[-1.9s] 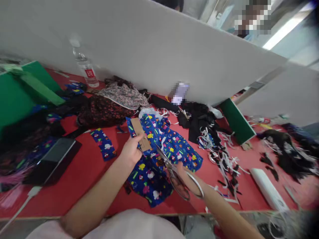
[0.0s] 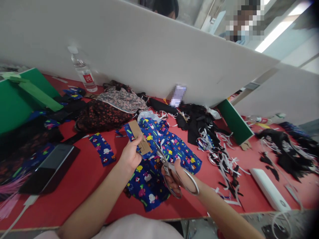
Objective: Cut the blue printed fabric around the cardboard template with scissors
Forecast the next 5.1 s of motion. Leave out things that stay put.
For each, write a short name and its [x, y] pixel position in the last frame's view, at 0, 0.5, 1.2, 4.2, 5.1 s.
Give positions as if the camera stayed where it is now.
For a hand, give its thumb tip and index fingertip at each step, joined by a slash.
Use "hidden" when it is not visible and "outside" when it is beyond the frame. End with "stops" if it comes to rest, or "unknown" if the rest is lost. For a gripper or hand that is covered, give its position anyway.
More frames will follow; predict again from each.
large metal scissors: [169, 165] [169, 167] [168, 165] [161, 162] [164, 143]
brown cardboard template: [140, 137] [140, 138] [140, 138] [133, 150] [133, 151]
left hand: [142, 136]/[143, 133] [142, 137]/[142, 133] [143, 137]/[143, 134] [136, 148]/[133, 146] [136, 148]/[132, 145]
right hand: [178, 158]/[164, 175] [177, 158]/[164, 176] [174, 157]/[163, 174] [158, 151]/[160, 171] [153, 148]/[162, 150]

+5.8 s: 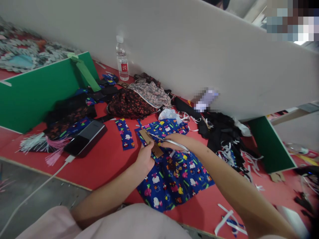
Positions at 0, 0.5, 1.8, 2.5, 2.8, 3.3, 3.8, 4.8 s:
large metal scissors: [166, 141] [191, 164] [177, 164] [176, 163] [176, 162] [176, 162] [175, 162] [174, 160]
right hand: [160, 144]/[168, 149] [189, 161]/[193, 175] [177, 154]/[171, 170] [178, 152]/[170, 169] [179, 153]/[171, 170] [178, 151]/[170, 169] [177, 151]/[170, 169] [174, 149]/[170, 167]

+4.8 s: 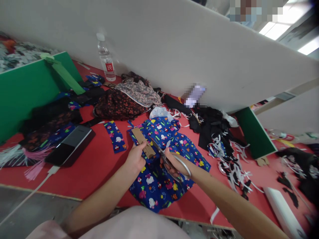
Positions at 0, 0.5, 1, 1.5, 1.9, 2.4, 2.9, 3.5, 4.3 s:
large metal scissors: [166, 158] [165, 156] [164, 154] [162, 151] [161, 150] [160, 149] [159, 145] stops
right hand: [165, 147]/[163, 165] [164, 146]/[164, 164] [162, 144]/[166, 163] [160, 141]/[165, 161] [158, 141]/[163, 158] [158, 138]/[163, 155] [156, 134]/[160, 152] [154, 132]/[160, 151] [154, 131]/[156, 150]

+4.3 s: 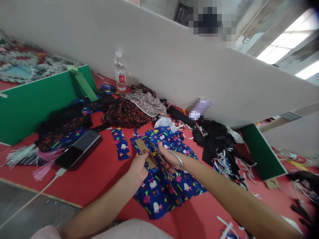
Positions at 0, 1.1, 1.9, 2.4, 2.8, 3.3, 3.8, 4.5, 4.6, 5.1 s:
large metal scissors: [161, 155] [159, 154] [158, 153] [158, 152] [158, 151] [157, 151] [155, 149] stops
right hand: [160, 141]/[160, 160] [158, 140]/[159, 158] [157, 140]/[157, 158] [156, 140]/[158, 158] [154, 139]/[157, 157] [154, 138]/[156, 156] [153, 137]/[156, 155] [150, 135]/[153, 153] stops

